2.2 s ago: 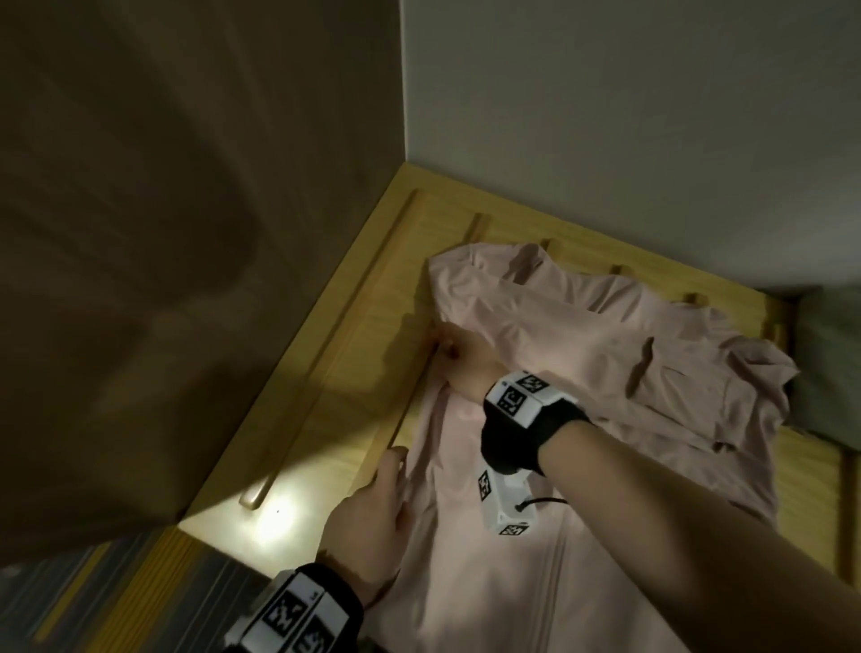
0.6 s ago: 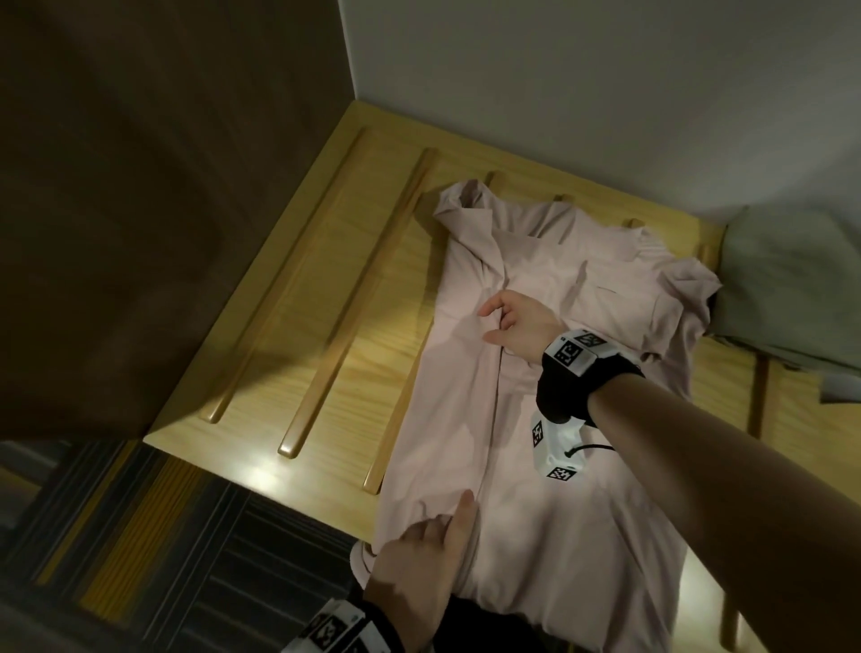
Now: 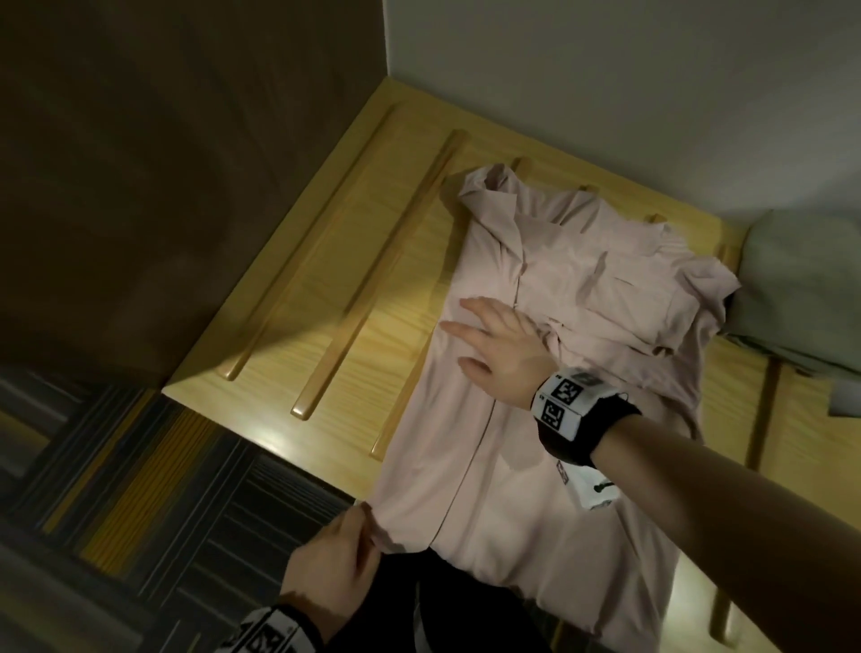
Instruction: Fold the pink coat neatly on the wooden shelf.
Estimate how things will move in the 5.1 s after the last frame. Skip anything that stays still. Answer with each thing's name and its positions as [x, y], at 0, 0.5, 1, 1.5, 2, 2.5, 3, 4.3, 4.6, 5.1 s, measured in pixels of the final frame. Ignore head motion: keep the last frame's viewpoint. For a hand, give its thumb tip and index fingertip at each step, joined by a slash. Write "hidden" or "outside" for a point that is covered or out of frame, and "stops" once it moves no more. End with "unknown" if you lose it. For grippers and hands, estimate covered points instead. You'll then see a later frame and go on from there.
pink coat: [552, 397] [553, 397] [546, 400] [547, 398] [553, 398] [553, 399] [557, 401] [564, 360] [564, 359] [568, 354]
left hand: [381, 531]/[378, 507] [373, 530]/[366, 509] [377, 581]/[343, 587] [401, 590]/[384, 536] [384, 564]/[367, 538] [383, 547]/[358, 525] [373, 383]/[376, 376] [565, 241]/[572, 224] [575, 249]/[588, 206] [552, 271]/[553, 237]
right hand: [459, 360]/[441, 318] [450, 405]/[452, 343] [471, 371]/[479, 319] [491, 356]/[479, 353] [514, 361]/[496, 369] [509, 364]/[499, 360] [545, 337]/[552, 303] [612, 353]/[649, 317] [610, 355]/[648, 317] [688, 349]/[708, 332]

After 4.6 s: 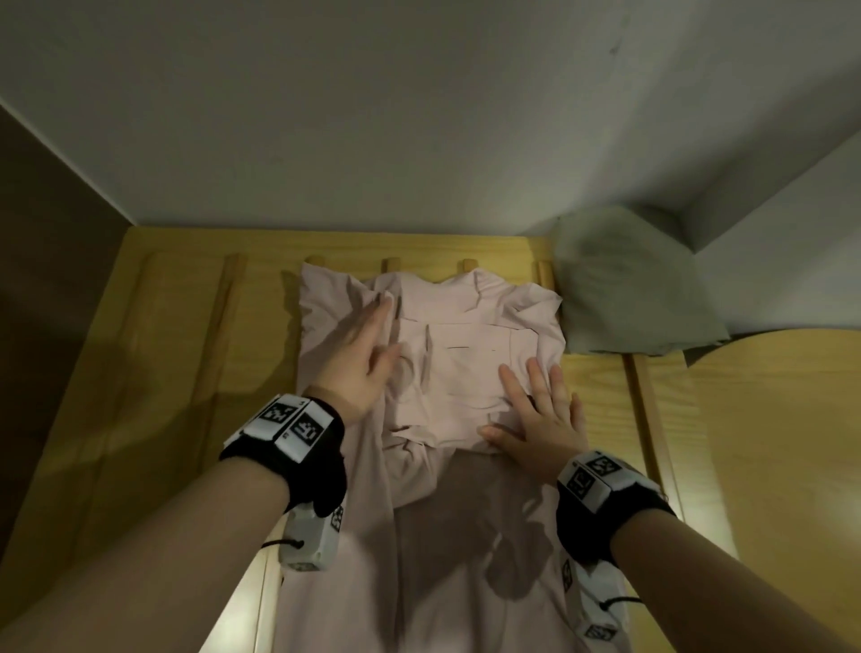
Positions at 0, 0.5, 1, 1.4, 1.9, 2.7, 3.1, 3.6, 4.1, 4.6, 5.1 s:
pink coat: [433, 458] [436, 448] [442, 447] [436, 442] [414, 436] [409, 465] [403, 485] [397, 493] [397, 486] stops
left hand: [390, 342]/[385, 291] [383, 367]/[372, 328] [425, 394]/[426, 348] [426, 382]/[424, 336] [416, 359]/[444, 316] [411, 381]/[415, 320] [438, 474]/[489, 446] [411, 532]/[440, 503] [409, 518]/[416, 486] [408, 551]/[408, 532] [390, 570]/[400, 524]
right hand: [479, 425]/[500, 365] [545, 386]/[556, 358] [546, 358]/[564, 370] [506, 345]/[525, 351] [429, 363]/[423, 359] [473, 544]/[481, 515] [474, 550]/[493, 558] [438, 632]/[438, 605] outside outside outside

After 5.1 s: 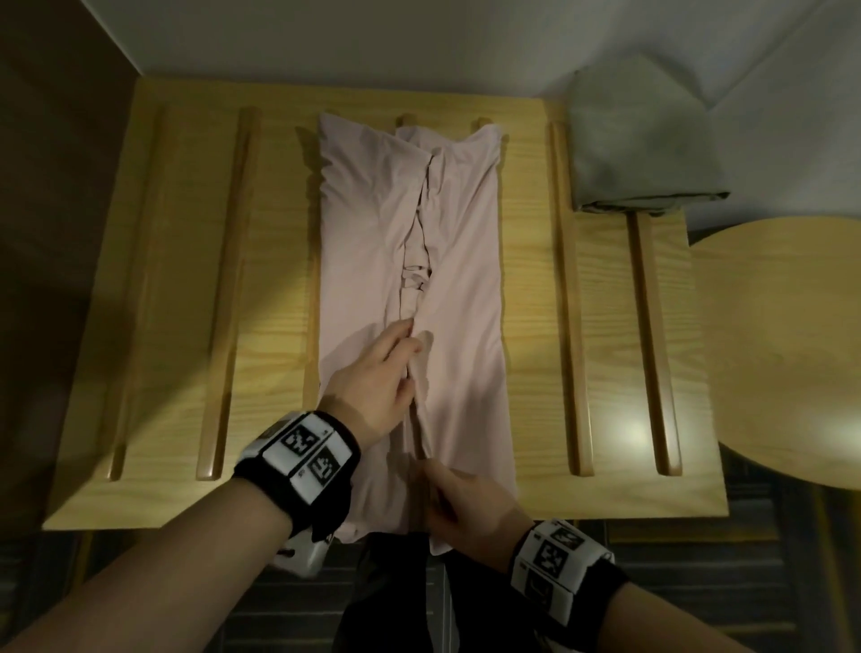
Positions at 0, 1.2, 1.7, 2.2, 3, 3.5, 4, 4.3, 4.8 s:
left hand: [412, 377]/[419, 345] [420, 489]/[412, 497] [466, 486]/[443, 479] [452, 473]/[458, 474] [477, 499]/[475, 502] [459, 485]/[436, 518] [442, 421]/[424, 434] [413, 335]/[396, 340] [427, 304]/[416, 318]
right hand: [421, 504]/[411, 468] [421, 502]/[420, 481] [479, 431]/[517, 402] [495, 415]/[521, 423] [502, 423]/[505, 424] [498, 399]/[516, 415] [489, 371]/[506, 380] [479, 339]/[502, 329] [449, 294]/[458, 260]

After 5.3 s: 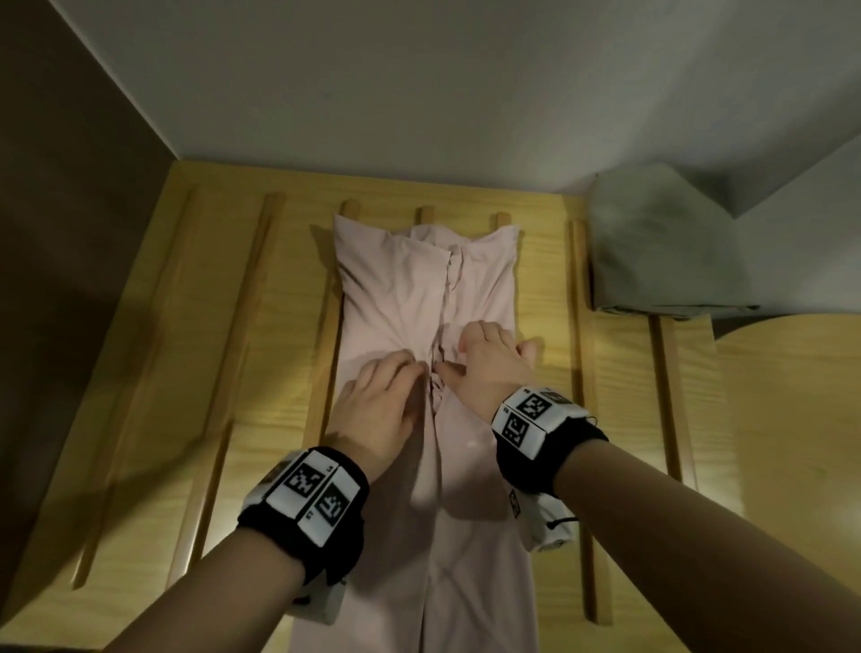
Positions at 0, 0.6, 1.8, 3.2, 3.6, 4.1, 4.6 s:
pink coat: [428, 424] [421, 408] [424, 381] [429, 335] [430, 345] stops
left hand: [411, 403]/[423, 356] [417, 374]/[428, 324] [382, 248]/[377, 244] [476, 364]/[457, 308] [449, 329]/[431, 325] [443, 328]/[433, 340] [427, 393]/[437, 346]
right hand: [439, 352]/[460, 339] [421, 338]/[425, 348] [461, 260]/[462, 254] [424, 207]/[459, 216] [440, 198]/[457, 194] [439, 192]/[455, 187] [441, 187]/[454, 187]

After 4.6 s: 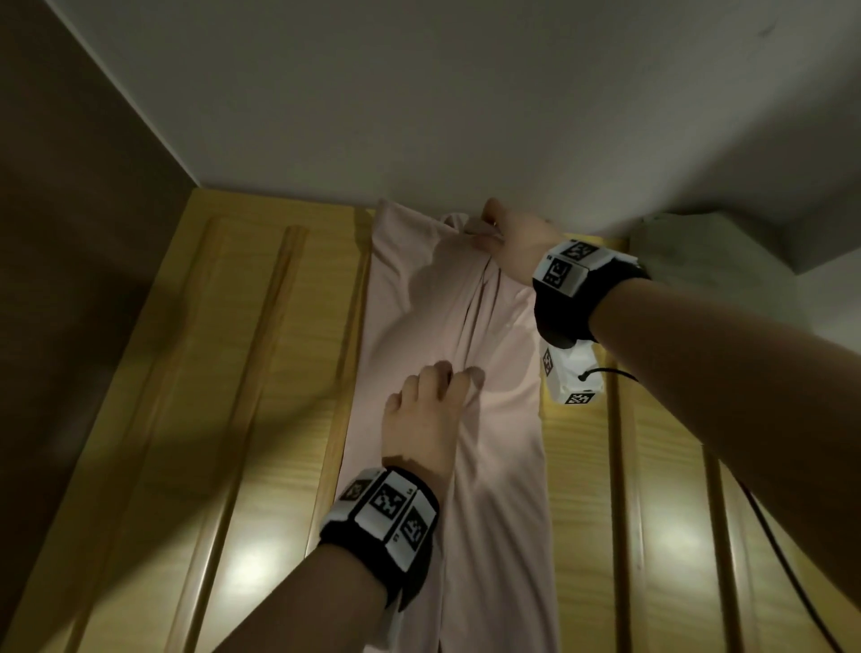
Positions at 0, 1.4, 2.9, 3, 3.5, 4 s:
pink coat: [451, 404] [448, 541] [443, 555] [442, 555] [442, 551] [444, 524]
left hand: [450, 453]/[463, 402] [388, 450]/[374, 468] [357, 521]/[348, 531] [356, 520]/[348, 530] [377, 403]/[359, 347] [396, 374]/[382, 346]
right hand: [474, 230]/[488, 230] [529, 466]/[541, 447] [523, 510]/[535, 499] [523, 509]/[537, 501] [537, 422]/[564, 375] [532, 383]/[535, 363]

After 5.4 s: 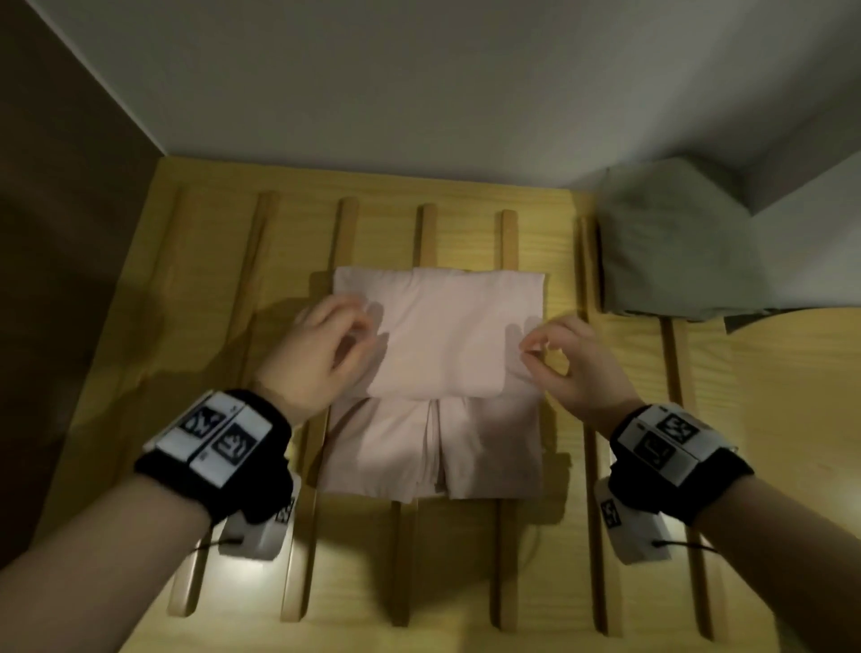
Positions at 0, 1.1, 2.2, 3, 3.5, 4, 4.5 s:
pink coat: [437, 377] [442, 300] [461, 374] [457, 412] [527, 299] [515, 328] [515, 339]
left hand: [373, 340]/[366, 328] [389, 249]/[370, 231] [459, 363]/[439, 307] [464, 396]/[475, 364] [509, 264]/[497, 250] [522, 330]/[498, 323] [514, 362]/[477, 345]
right hand: [525, 359]/[524, 349] [520, 262]/[534, 240] [617, 457]/[672, 375] [644, 466]/[699, 380] [644, 462]/[700, 379] [643, 445]/[693, 378] [694, 310]/[675, 239]

